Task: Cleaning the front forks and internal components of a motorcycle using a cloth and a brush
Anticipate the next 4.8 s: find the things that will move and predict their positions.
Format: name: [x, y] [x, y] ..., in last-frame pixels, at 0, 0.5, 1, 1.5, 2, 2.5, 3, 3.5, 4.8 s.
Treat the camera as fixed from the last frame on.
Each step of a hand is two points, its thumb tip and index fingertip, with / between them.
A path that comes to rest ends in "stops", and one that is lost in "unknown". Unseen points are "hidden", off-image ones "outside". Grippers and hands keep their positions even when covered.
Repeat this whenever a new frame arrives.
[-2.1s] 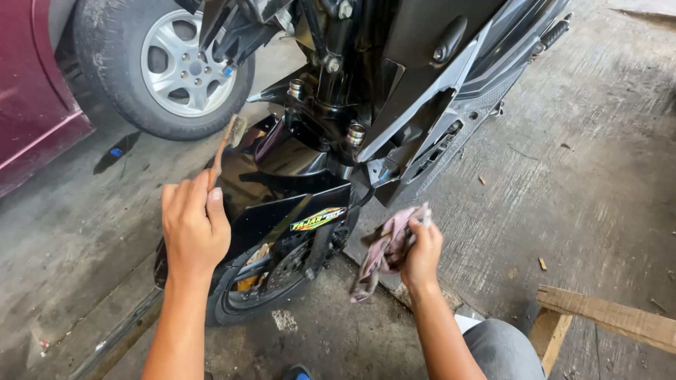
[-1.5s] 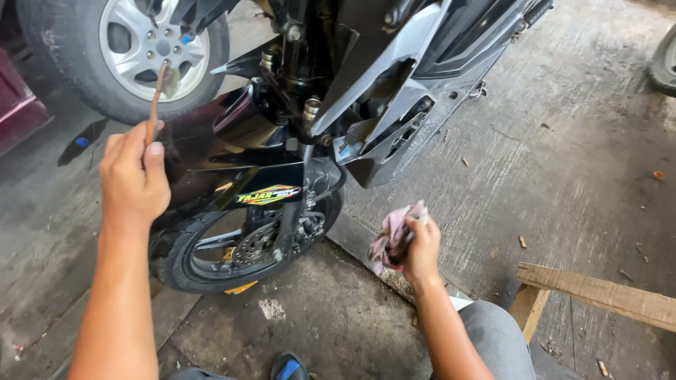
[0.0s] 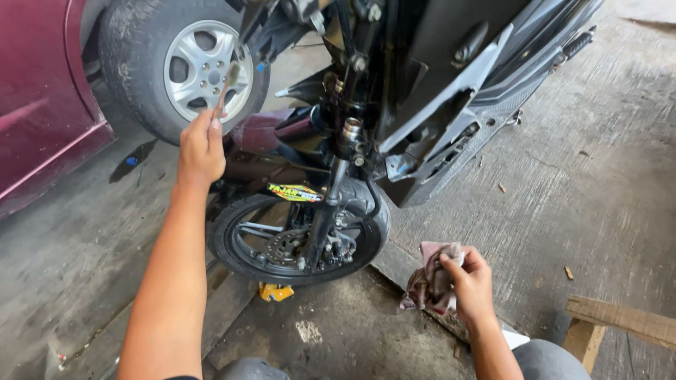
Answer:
orange-handled toothbrush: [225, 93] [291, 133] [310, 204] [326, 265] [339, 317] stops
dirty pink-grey cloth: [431, 280] [371, 251] [402, 275] [388, 269] [323, 248] [328, 254] [321, 239] [323, 241] [351, 238]
left hand: [216, 124]/[224, 114] [276, 167]/[275, 143] [354, 305]/[360, 304] [364, 302]/[358, 308] [313, 171]/[315, 160] [316, 166]/[312, 166] [313, 166]/[307, 159] [316, 169]/[309, 166] [341, 214]/[351, 209]
right hand: [446, 261]/[448, 259] [397, 221]/[390, 230] [453, 250]/[446, 257] [402, 254]/[397, 238] [324, 200]/[336, 171] [331, 202]/[338, 176] [330, 197]/[340, 177] [331, 196]/[342, 180] [363, 198]/[356, 186]

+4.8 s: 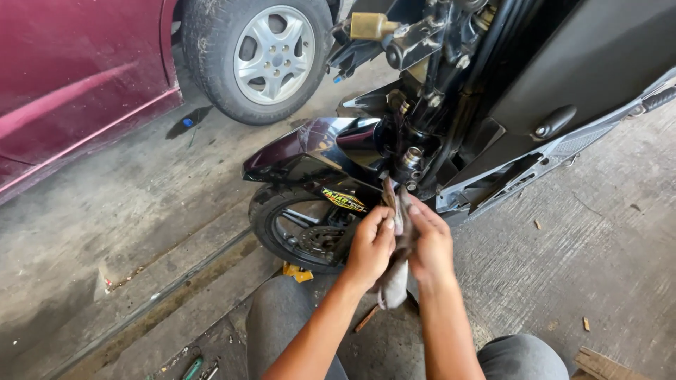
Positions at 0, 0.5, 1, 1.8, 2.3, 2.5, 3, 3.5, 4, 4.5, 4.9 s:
dirty pink-grey cloth: [397, 245] [397, 246] [414, 234] [399, 252] [383, 249] [372, 238] [373, 223] [382, 226] [367, 235] [406, 266] [393, 207]
left hand: [393, 222]/[403, 218] [388, 246]/[400, 222] [402, 225]/[400, 191] [393, 265]/[398, 244] [366, 255]/[375, 231] [376, 271]/[391, 254] [361, 254]/[354, 228] [372, 234]/[376, 224] [378, 263]/[378, 237] [401, 257]/[404, 231] [365, 198]/[374, 179]
right hand: [415, 209]/[410, 196] [398, 207]/[395, 190] [431, 210]/[424, 185] [427, 284]/[419, 276] [408, 306]/[404, 300] [399, 263]/[395, 258] [355, 241]/[349, 236] [376, 228]/[376, 236] [389, 264]/[390, 269] [405, 258]/[400, 231] [375, 232]/[378, 206]

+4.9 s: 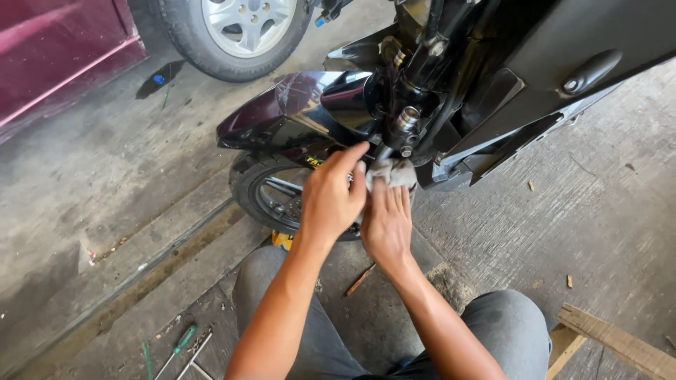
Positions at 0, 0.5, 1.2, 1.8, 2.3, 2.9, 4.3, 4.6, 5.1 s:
orange-handled toothbrush: [361, 279] [361, 279] [388, 274] [388, 166] [381, 163] [403, 161] [443, 136] [482, 148] [478, 151]
dirty pink-grey cloth: [391, 176] [386, 219] [352, 188] [357, 181] [351, 186] [353, 189] [356, 187] [359, 189] [365, 193]
left hand: [361, 168]/[371, 146] [384, 237]/[372, 242] [340, 182]/[337, 173] [375, 141]/[369, 130] [376, 158]/[362, 149] [372, 155]/[361, 149] [368, 151]/[362, 145] [369, 151]/[362, 148] [370, 156]/[360, 152]
right hand: [371, 204]/[375, 175] [409, 252]/[402, 256] [382, 295]/[375, 294] [393, 207]/[378, 208] [382, 204]/[368, 206] [408, 204]/[391, 209] [435, 216]/[432, 190] [450, 236]/[449, 205] [412, 221]/[411, 195]

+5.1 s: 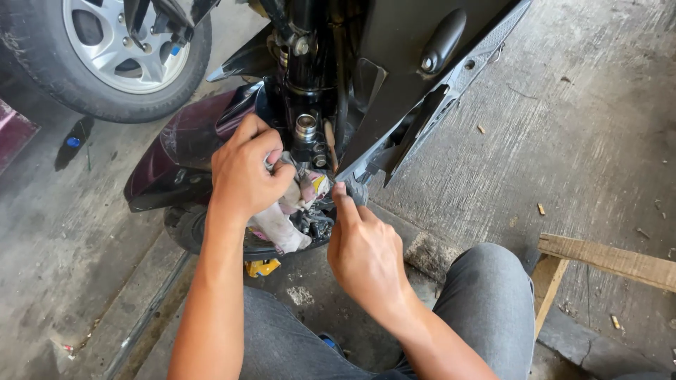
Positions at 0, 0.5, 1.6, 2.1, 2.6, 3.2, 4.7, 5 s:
orange-handled toothbrush: [335, 158] [333, 134] [334, 162] [332, 141] [332, 146] [333, 155] [356, 191] [356, 196]
dirty pink-grey cloth: [288, 206] [291, 207] [290, 206] [290, 214] [289, 215] [291, 211] [277, 219] [276, 220]
right hand: [343, 223]/[335, 195] [333, 192]/[338, 183] [344, 223]/[336, 196] [333, 197]/[332, 162] [335, 201]/[327, 167] [335, 211]/[330, 195] [382, 232]/[372, 220] [391, 232]/[376, 225]

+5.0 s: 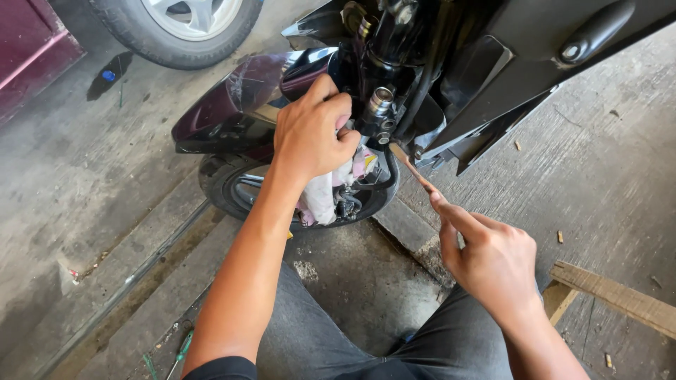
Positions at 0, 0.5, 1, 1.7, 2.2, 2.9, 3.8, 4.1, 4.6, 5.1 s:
orange-handled toothbrush: [418, 175] [412, 169] [418, 164] [407, 175] [413, 165] [411, 162] [420, 165] [409, 165] [430, 189] [442, 182]
right hand: [449, 219]/[433, 209] [445, 210]/[428, 190] [438, 220]/[437, 185] [415, 237]/[415, 201] [415, 200]/[405, 183] [413, 193]/[408, 176] [448, 215]/[440, 191] [431, 208]/[424, 186] [442, 232]/[436, 204] [450, 213]/[438, 198]

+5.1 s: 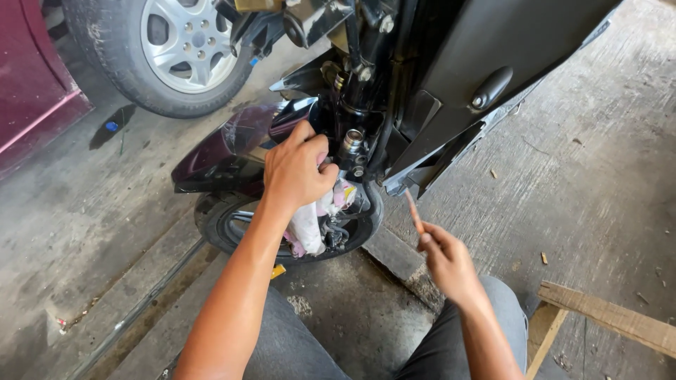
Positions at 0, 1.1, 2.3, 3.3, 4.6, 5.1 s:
orange-handled toothbrush: [414, 211] [363, 198] [375, 215] [394, 210] [398, 213] [383, 200]
right hand: [422, 239]/[412, 226] [348, 218]/[354, 202] [401, 245]/[395, 226] [415, 240]/[410, 228] [421, 245]/[417, 234] [399, 235]/[392, 224]

